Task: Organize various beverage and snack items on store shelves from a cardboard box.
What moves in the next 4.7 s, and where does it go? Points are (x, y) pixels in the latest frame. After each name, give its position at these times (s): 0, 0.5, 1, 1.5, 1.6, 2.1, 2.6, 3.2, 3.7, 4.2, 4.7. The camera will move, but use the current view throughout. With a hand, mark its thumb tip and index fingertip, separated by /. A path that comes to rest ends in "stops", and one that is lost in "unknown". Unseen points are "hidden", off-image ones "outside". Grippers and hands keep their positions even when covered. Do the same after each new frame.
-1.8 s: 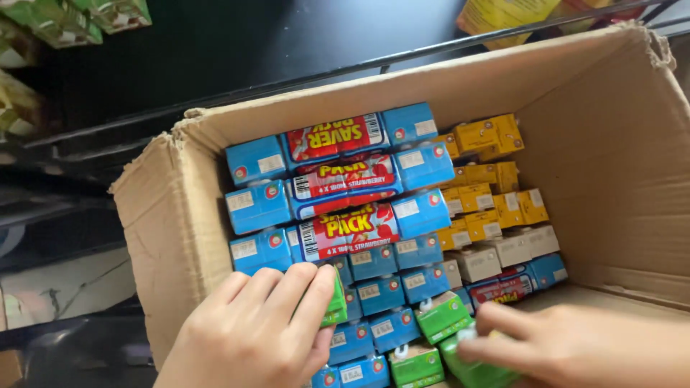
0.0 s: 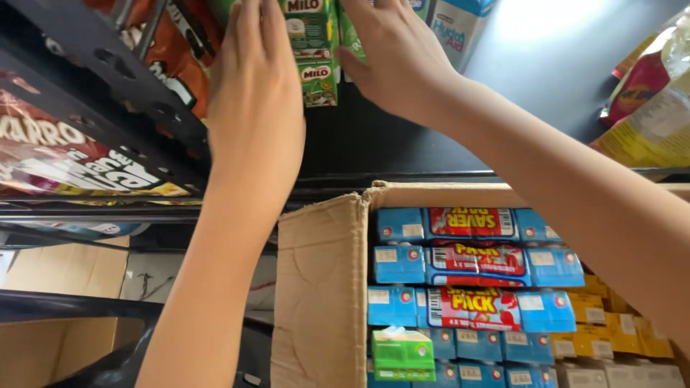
green Milo carton: hidden hidden (374, 88) (520, 344) (489, 335) (453, 339) (444, 326) stops
green Milo carton: (307, 22) (351, 50) (404, 85) (577, 323) (550, 329) (505, 348) (501, 334) stops
green Milo carton: hidden hidden hidden hidden hidden outside outside outside (324, 83) (381, 234) outside
green Milo carton: (316, 83) (316, 83) (316, 83) (316, 83) (316, 83) (316, 83) (316, 83) (316, 83) (318, 71) (333, 68) (575, 342)

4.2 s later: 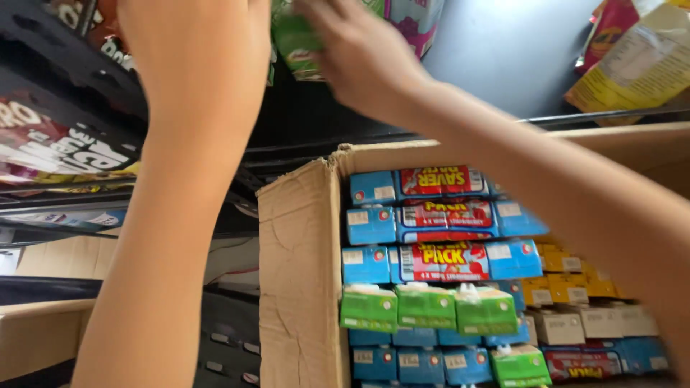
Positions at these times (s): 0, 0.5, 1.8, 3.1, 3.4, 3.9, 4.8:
green Milo carton: (369, 308) (369, 308) (369, 308) (369, 308) (369, 308) (442, 322) outside
green Milo carton: (426, 306) (426, 306) (426, 306) outside outside hidden hidden
green Milo carton: (486, 313) (486, 313) (485, 320) outside outside hidden hidden
green Milo carton: (344, 233) outside outside stops
green Milo carton: (299, 45) (556, 334) outside stops
left hand: outside outside/(420, 380) (372, 344)/(386, 281) outside outside (423, 342)/(447, 296) (365, 274)/(370, 255)
right hand: (322, 57)/(298, 8) (594, 356)/(557, 269) (489, 345)/(474, 280) outside outside (515, 318)/(500, 288) (418, 245)/(408, 233)

